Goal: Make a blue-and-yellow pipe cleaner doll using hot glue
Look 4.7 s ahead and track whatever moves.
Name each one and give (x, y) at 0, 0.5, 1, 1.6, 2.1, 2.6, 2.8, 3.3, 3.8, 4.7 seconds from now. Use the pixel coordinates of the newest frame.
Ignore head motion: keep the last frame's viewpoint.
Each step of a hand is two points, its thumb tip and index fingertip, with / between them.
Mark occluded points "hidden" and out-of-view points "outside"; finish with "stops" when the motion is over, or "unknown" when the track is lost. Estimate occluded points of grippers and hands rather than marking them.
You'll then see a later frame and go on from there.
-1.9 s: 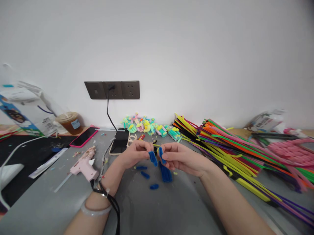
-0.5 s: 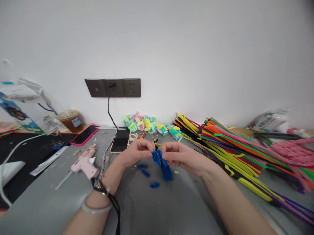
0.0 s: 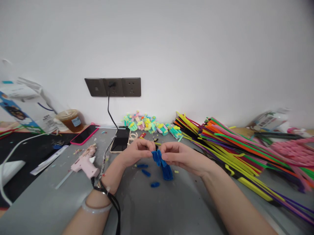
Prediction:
folded blue pipe cleaner piece: (156, 157) (155, 156) (155, 156) (156, 156) (156, 155) (157, 149) (157, 148) (157, 145) stops
small blue pipe cleaner piece: (160, 156) (158, 154) (158, 154) (159, 155) (160, 154) (160, 149) (160, 148) (160, 145) stops
left hand: (155, 155)/(151, 155) (154, 155)/(150, 154) (154, 155)/(150, 155) (155, 155)/(151, 155) (156, 153)/(152, 154) (156, 148)/(153, 148) (157, 147)/(153, 147) (157, 144)/(154, 145) stops
right hand: (160, 157)/(165, 159) (162, 152)/(165, 155) (160, 154)/(161, 156) (160, 158)/(162, 154) (160, 154)/(163, 153) (161, 148)/(163, 148) (161, 146)/(161, 146) (161, 143)/(161, 144) stops

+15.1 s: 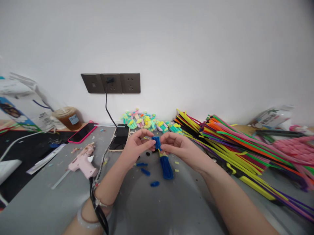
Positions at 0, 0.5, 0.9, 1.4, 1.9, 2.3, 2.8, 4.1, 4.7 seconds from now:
left hand: (157, 141)/(153, 137) (157, 140)/(151, 139) (157, 140)/(153, 140) (157, 141)/(152, 138) (157, 141)/(152, 139) (157, 141)/(153, 139) (159, 144)/(154, 140) (160, 145)/(152, 142) (160, 145)/(152, 145)

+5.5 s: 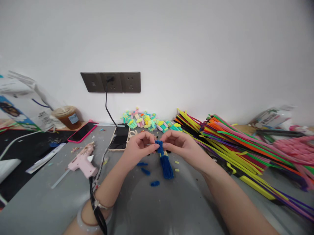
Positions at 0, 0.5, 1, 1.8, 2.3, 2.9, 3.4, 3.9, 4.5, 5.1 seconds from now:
left hand: (161, 145)/(152, 145) (161, 146)/(153, 144) (161, 146)/(152, 145) (161, 146)/(153, 145) (161, 145)/(153, 145) (161, 146)/(153, 145) (161, 145)/(153, 145) (161, 146)/(153, 144) (161, 145)/(153, 143) (157, 140)/(150, 139)
right hand: (161, 144)/(162, 144) (160, 144)/(162, 144) (160, 144)/(162, 145) (160, 144)/(162, 144) (160, 144)/(162, 144) (160, 144)/(161, 144) (160, 144)/(162, 144) (160, 143)/(162, 144) (160, 142)/(161, 143) (164, 135)/(160, 141)

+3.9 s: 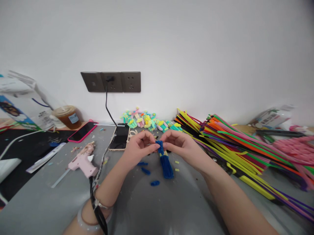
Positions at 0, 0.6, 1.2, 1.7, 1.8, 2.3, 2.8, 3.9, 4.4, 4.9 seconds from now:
folded blue pipe cleaner piece: (160, 146) (159, 145) (158, 141) (158, 138) (158, 138) (158, 137) (164, 132) (159, 137) (161, 152) (159, 160)
small blue pipe cleaner piece: (162, 146) (161, 144) (160, 139) (159, 136) (159, 136) (159, 135) (166, 129) (161, 135) (163, 151) (160, 158)
left hand: (161, 145)/(153, 144) (161, 144)/(153, 142) (157, 139)/(150, 139) (158, 140)/(150, 138) (157, 140)/(150, 138) (158, 141)/(149, 140) (154, 134)/(153, 136) (155, 136)/(153, 137) (157, 149)/(156, 148) (153, 157)/(155, 157)
right hand: (160, 143)/(162, 143) (160, 142)/(161, 143) (164, 135)/(160, 140) (157, 143)/(159, 143) (157, 142)/(160, 143) (160, 139)/(162, 140) (166, 134)/(168, 136) (158, 141)/(161, 141) (168, 130)/(168, 136) (165, 141)/(169, 144)

